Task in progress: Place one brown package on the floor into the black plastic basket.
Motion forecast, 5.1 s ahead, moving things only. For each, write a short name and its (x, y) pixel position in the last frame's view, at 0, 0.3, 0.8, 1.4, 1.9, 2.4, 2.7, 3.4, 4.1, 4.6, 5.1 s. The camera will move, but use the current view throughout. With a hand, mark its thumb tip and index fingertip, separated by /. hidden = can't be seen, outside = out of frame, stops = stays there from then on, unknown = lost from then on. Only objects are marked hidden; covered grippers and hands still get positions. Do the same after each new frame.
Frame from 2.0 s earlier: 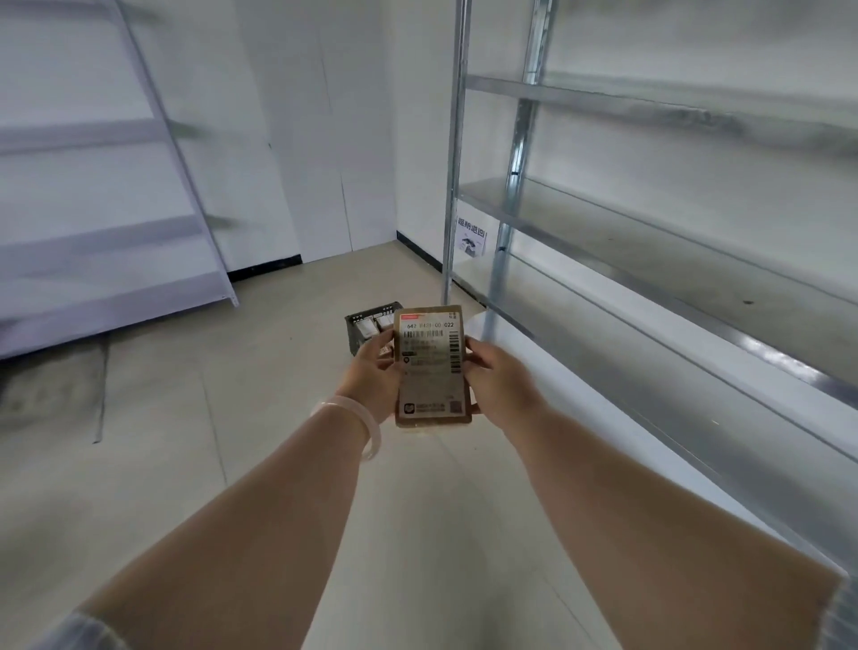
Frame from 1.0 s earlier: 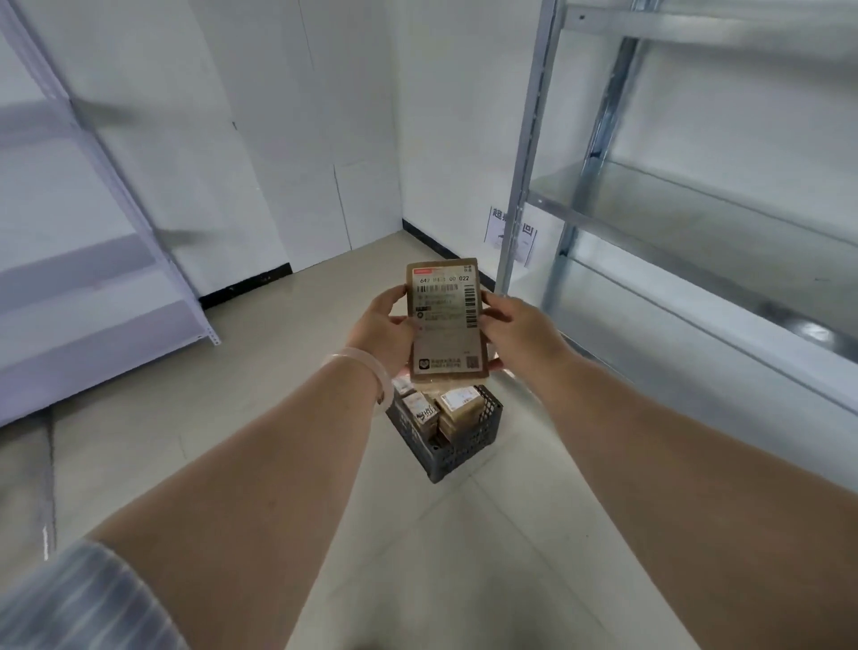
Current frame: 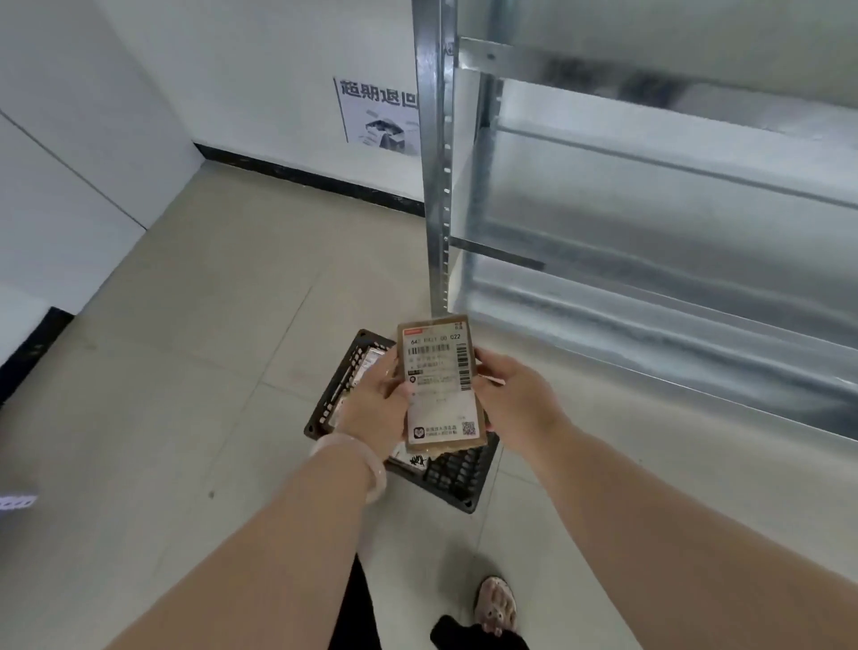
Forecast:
brown package with red-logo label: (440, 383) (412, 394) (406, 387) (406, 388) (406, 383) hidden hidden hidden hidden hidden hidden
left hand: (407, 387)/(408, 347) (392, 390)/(394, 364) (391, 380)/(396, 362) (390, 384)/(392, 366) (412, 375)/(411, 355) (586, 414)/(574, 425) (857, 515)/(848, 536) unknown
right hand: (473, 373)/(459, 348) (436, 393)/(430, 373) (418, 395)/(422, 377) (413, 396)/(428, 381) (440, 389)/(445, 387) (626, 468)/(619, 469) outside unknown

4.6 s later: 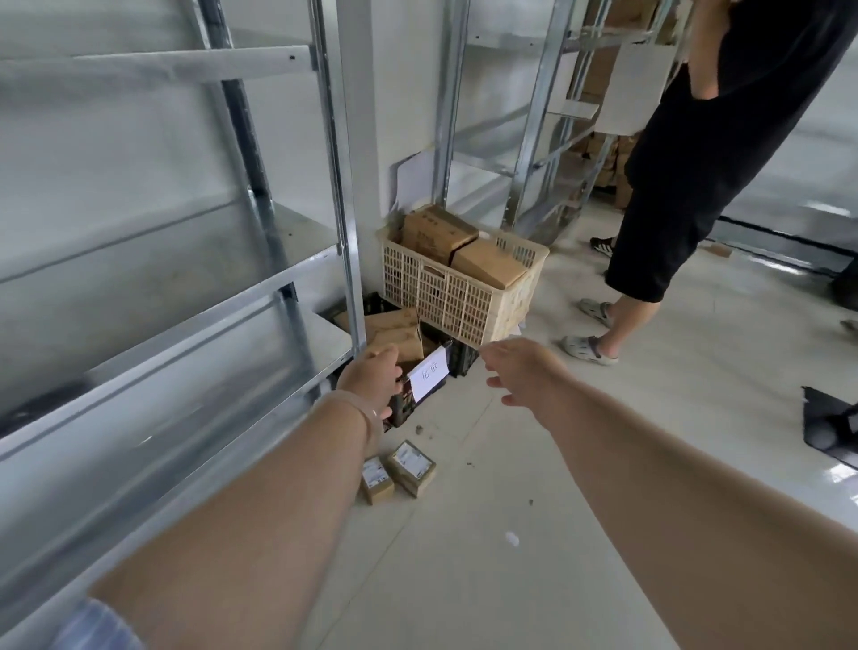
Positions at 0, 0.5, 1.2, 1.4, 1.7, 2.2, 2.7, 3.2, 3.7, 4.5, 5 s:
brown package with green tape: (412, 468) (412, 468) (412, 468) (412, 468) (412, 468) (411, 465) (415, 454) (388, 384) (382, 335) outside hidden
left hand: (393, 349)/(400, 357) (386, 309)/(392, 316) (399, 306)/(397, 312) (393, 321)/(383, 324) (385, 383)/(373, 381) (398, 462)/(391, 463) (403, 457)/(394, 447) (380, 392)/(376, 375) (378, 353)/(351, 345) outside unknown
right hand: (479, 348)/(475, 358) (444, 298)/(440, 308) (440, 278)/(438, 286) (430, 302)/(434, 312) (406, 360)/(401, 361) (415, 444)/(411, 438) (425, 438)/(411, 435) (398, 365)/(382, 359) (392, 309)/(375, 303) outside unknown

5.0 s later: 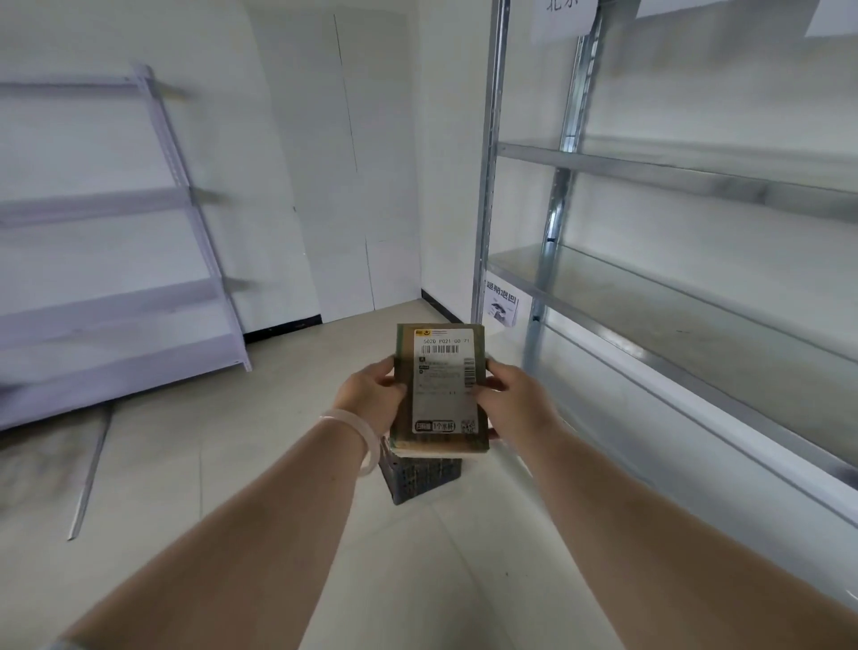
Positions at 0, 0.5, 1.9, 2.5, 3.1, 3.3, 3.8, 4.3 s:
brown package with green tape: (440, 387) (374, 296) (406, 375) (398, 436) (402, 440) (403, 437) (402, 434) (403, 426)
left hand: (405, 386)/(400, 353) (356, 306)/(354, 291) (400, 370)/(411, 369) (400, 421)/(408, 425) (406, 424)/(415, 426) (405, 423)/(413, 423) (400, 422)/(410, 422) (399, 414)/(408, 416)
right hand: (471, 385)/(465, 361) (399, 302)/(399, 290) (412, 382)/(423, 378) (406, 438)/(413, 437) (413, 442)/(421, 446) (411, 439)/(419, 442) (409, 433)/(418, 435) (408, 425)/(419, 425)

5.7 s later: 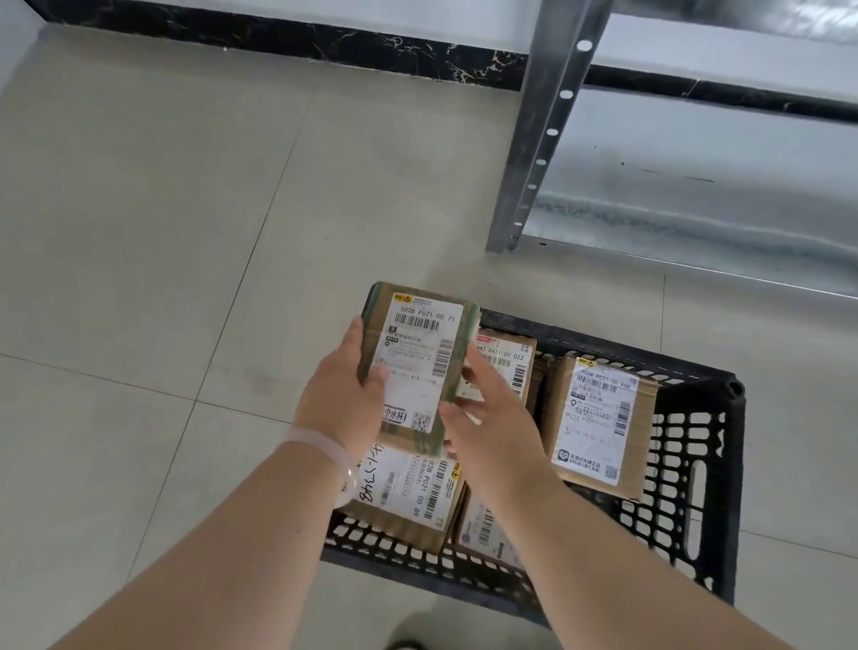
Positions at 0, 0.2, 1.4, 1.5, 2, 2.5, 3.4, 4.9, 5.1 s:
brown package with green tape: (417, 367) (414, 364) (586, 574) (582, 570) (595, 556) (629, 583) (735, 578) hidden hidden
left hand: (380, 362)/(359, 307) (380, 356)/(359, 301) (549, 614)/(492, 583) (542, 606)/(497, 569) (558, 580)/(564, 506) (589, 607)/(577, 514) (577, 583)/(600, 536) (579, 487)/(645, 433) unknown
right hand: (443, 402)/(464, 334) (439, 396)/(460, 326) (592, 518)/(560, 496) (592, 518)/(566, 486) (648, 542)/(631, 531) (692, 591)/(705, 540) outside/(772, 613) unknown

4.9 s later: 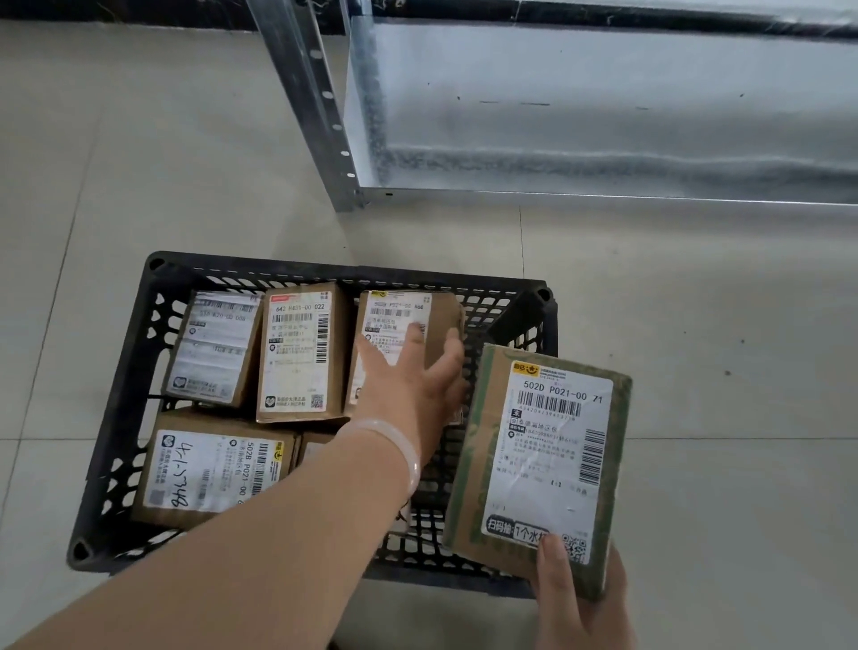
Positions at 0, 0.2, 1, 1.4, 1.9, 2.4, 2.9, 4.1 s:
brown package with green tape: hidden hidden (525, 465) (479, 512) (464, 533) (454, 491) (453, 502) (441, 504)
brown package with bold black handwriting: (316, 450) (316, 450) (316, 450) (316, 450) (316, 450) (316, 450) (316, 450) (297, 517)

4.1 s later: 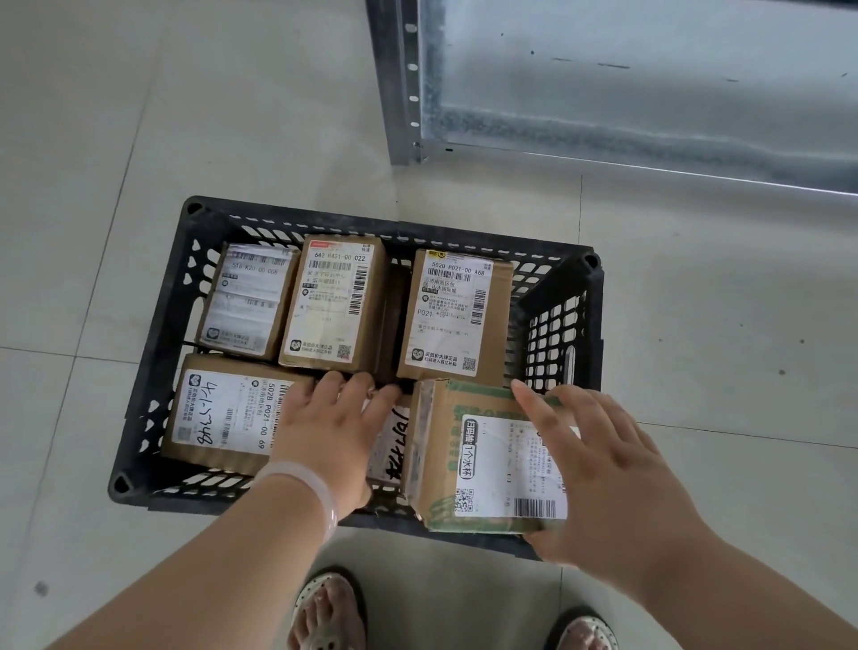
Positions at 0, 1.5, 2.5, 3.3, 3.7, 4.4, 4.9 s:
brown package with green tape: (499, 457) (504, 475) (484, 461) (491, 448) (485, 443) (507, 447) (505, 440)
brown package with bold black handwriting: (375, 444) (329, 452) (353, 441) (369, 458) (388, 467) (428, 479) (447, 469)
left hand: (374, 461)/(399, 369) (325, 496)/(332, 383) (326, 492)/(331, 381) (352, 505)/(348, 389) (379, 500)/(378, 382) (411, 502)/(421, 379) (447, 513)/(389, 352)
right hand: (526, 540)/(527, 390) (552, 560)/(554, 387) (504, 567)/(503, 405) (481, 504)/(471, 422) (485, 484)/(470, 427) (526, 471)/(510, 424) (468, 482)/(473, 442)

